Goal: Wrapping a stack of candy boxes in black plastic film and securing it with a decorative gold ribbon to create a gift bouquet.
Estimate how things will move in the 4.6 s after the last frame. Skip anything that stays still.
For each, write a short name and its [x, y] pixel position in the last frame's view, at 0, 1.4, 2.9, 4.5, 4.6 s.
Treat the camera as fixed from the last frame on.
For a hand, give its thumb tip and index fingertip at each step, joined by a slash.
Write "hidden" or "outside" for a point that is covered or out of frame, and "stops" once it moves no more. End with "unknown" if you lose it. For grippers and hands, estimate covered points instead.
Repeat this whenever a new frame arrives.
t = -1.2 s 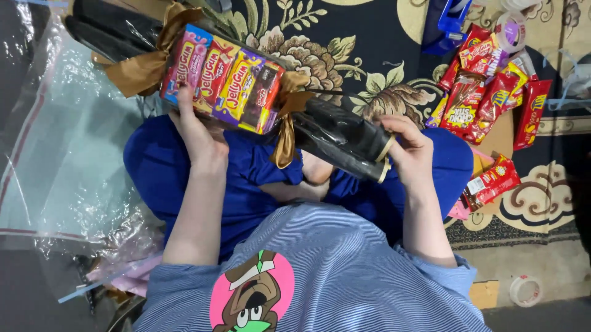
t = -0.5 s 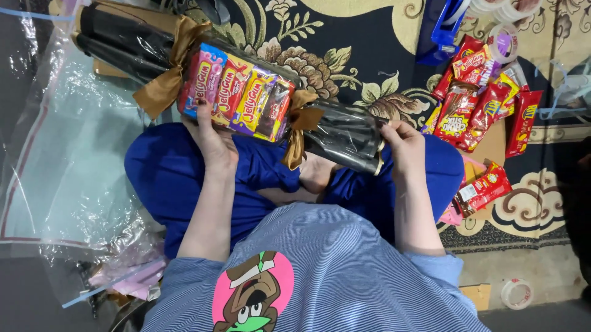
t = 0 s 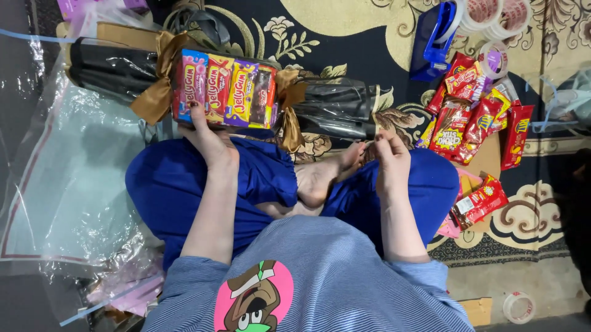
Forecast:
candy bouquet in black wrap with gold ribbons: [227, 91] [376, 79] [477, 128] [452, 116] [452, 116]
left hand: [196, 100]/[179, 110] [299, 90]/[294, 68] [261, 142]/[266, 137] unknown
right hand: [377, 136]/[376, 135] [402, 124]/[413, 92] [488, 157]/[522, 151] [348, 140]/[344, 130] [332, 145]/[329, 130]

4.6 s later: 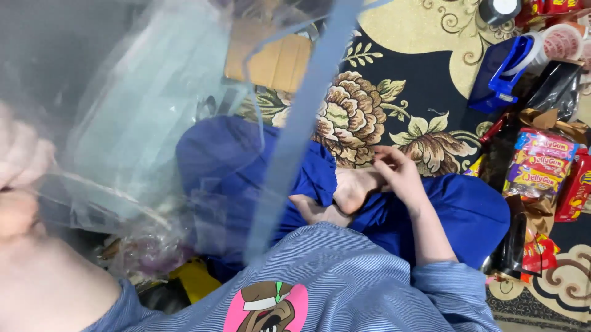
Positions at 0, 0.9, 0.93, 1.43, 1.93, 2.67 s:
clear plastic sheet with blue border: hidden [378, 109] [377, 109] [433, 143] [460, 197] [462, 201]
pale blue wrapping sheet with red border: [152, 124] [152, 124] [152, 124] [152, 124] [161, 105] [176, 92]
right hand: [376, 164]/[375, 148] [392, 140]/[395, 139] [391, 139]/[394, 139] [444, 158]/[448, 152] [481, 198]/[485, 179] [459, 202]/[464, 168]

